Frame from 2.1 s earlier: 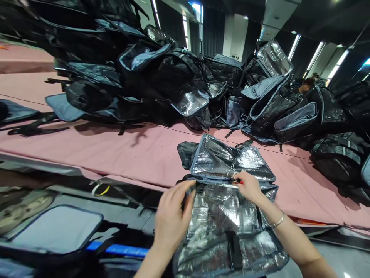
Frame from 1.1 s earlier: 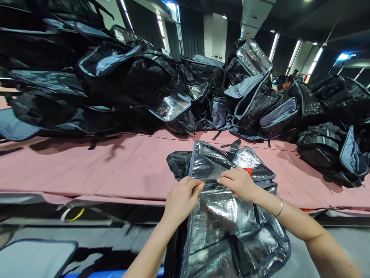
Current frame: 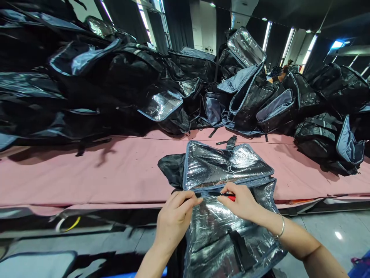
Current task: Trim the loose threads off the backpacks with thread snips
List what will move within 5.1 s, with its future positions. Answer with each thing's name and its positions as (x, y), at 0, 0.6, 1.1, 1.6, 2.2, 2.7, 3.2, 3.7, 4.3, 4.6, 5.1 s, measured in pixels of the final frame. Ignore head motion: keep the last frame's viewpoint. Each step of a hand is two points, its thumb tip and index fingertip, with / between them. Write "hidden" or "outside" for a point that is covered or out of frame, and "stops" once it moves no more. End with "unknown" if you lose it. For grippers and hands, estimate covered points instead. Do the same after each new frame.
black backpack with silver foil lining: (224, 212) (224, 213) (222, 213) (222, 205) (221, 205) stops
red-handled thread snips: (228, 196) (225, 199) (239, 189) (233, 175) (233, 177) (246, 165) (220, 179) (220, 178) (228, 176) (230, 177) (246, 169)
left hand: (193, 200)/(200, 203) (192, 205)/(199, 210) (190, 205)/(197, 202) (210, 186)/(210, 186) (210, 182)/(210, 185) (210, 181)/(210, 185) (209, 183)/(209, 186) (208, 182)/(209, 185) (215, 188)/(213, 188) (215, 190)/(213, 193) (210, 190)/(211, 190)
right hand: (219, 199)/(221, 197) (217, 200)/(220, 200) (233, 192)/(231, 187) (228, 182)/(231, 182) (228, 183)/(227, 176) (229, 177)/(228, 179) (219, 183)/(219, 177) (219, 181)/(221, 178) (225, 181)/(224, 181) (225, 183)/(224, 175) (226, 182)/(225, 180)

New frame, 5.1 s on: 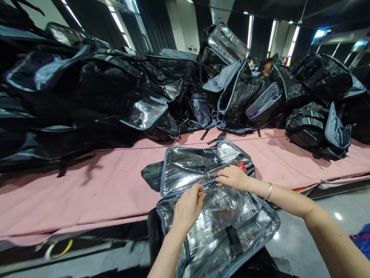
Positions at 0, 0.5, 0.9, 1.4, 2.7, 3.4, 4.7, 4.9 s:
red-handled thread snips: (237, 168) (238, 167) (236, 168) (226, 175) (243, 173) (246, 180) (238, 179) (231, 181)
left hand: (202, 193)/(204, 193) (202, 194)/(204, 198) (203, 196)/(205, 200) (196, 191)/(197, 191) (215, 182)/(214, 185) (217, 182)/(217, 188) stops
right hand: (218, 183)/(217, 181) (218, 182)/(218, 179) (218, 179)/(217, 182) (222, 178)/(222, 172) (236, 180)/(241, 182) (244, 184)/(242, 178) (237, 182)/(236, 178) (233, 180)/(233, 177)

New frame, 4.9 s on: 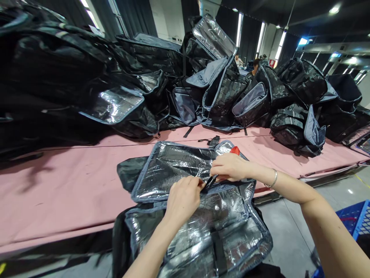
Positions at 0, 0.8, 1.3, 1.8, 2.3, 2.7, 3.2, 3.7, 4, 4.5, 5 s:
black backpack with silver foil lining: (194, 208) (192, 209) (195, 208) (196, 207) (197, 206) (195, 206) (193, 203) (192, 204) (192, 205) (186, 211) (181, 216)
red-handled thread snips: (213, 179) (247, 170) (215, 178) (218, 177) (223, 172) (221, 174) (242, 165) (226, 175) (227, 177) (225, 183) (223, 188)
left hand: (199, 183)/(200, 186) (200, 182)/(200, 187) (201, 184)/(200, 188) (201, 182)/(200, 187) (204, 181)/(203, 181) (212, 184)/(211, 186) (210, 185)/(210, 188) (209, 183)/(208, 189) (194, 183)/(194, 181) (193, 197)/(200, 195) (194, 210)/(196, 209)
right hand: (215, 178)/(215, 176) (225, 182)/(224, 183) (216, 181)/(214, 175) (219, 177)/(219, 175) (222, 175)/(221, 176) (219, 177)/(219, 177) (226, 176)/(225, 176) (222, 175)/(222, 175) (223, 179)/(222, 177) (214, 183)/(222, 191) (212, 189)/(220, 196)

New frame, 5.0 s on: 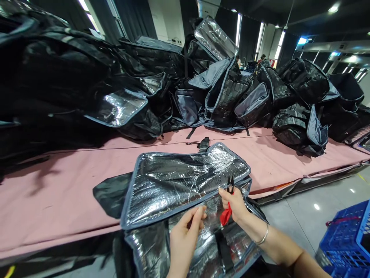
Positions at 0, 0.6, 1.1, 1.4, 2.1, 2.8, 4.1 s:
red-handled thread snips: (231, 188) (231, 190) (231, 204) (229, 205) (231, 204) (229, 204) (224, 189)
left hand: (203, 210)/(205, 209) (209, 197)/(207, 206) (209, 197)/(207, 208) (210, 197)/(207, 207) (210, 198)/(208, 206) (210, 198)/(207, 208) (206, 196)/(206, 207)
right hand: (220, 190)/(227, 196) (220, 190)/(228, 198) (226, 205)/(228, 201) (225, 205)/(225, 202) (226, 204)/(228, 201) (227, 205)/(226, 201) (226, 193)/(224, 190)

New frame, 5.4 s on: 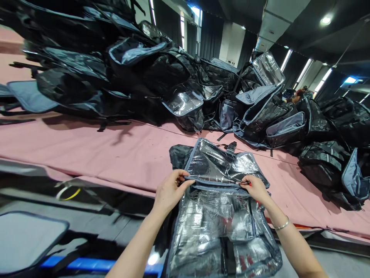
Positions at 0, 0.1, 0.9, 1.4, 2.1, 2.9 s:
red-handled thread snips: (245, 183) (244, 183) (236, 193) (233, 198) (221, 197) (235, 202)
left hand: (193, 180)/(188, 177) (193, 179)/(188, 177) (194, 182)/(190, 178) (219, 194)/(217, 200) (217, 197)/(215, 201) (217, 197)/(216, 202)
right hand: (243, 184)/(242, 185) (243, 183)/(242, 184) (226, 190)/(222, 194) (223, 194)/(221, 200) (224, 197)/(216, 193) (231, 202)/(231, 198)

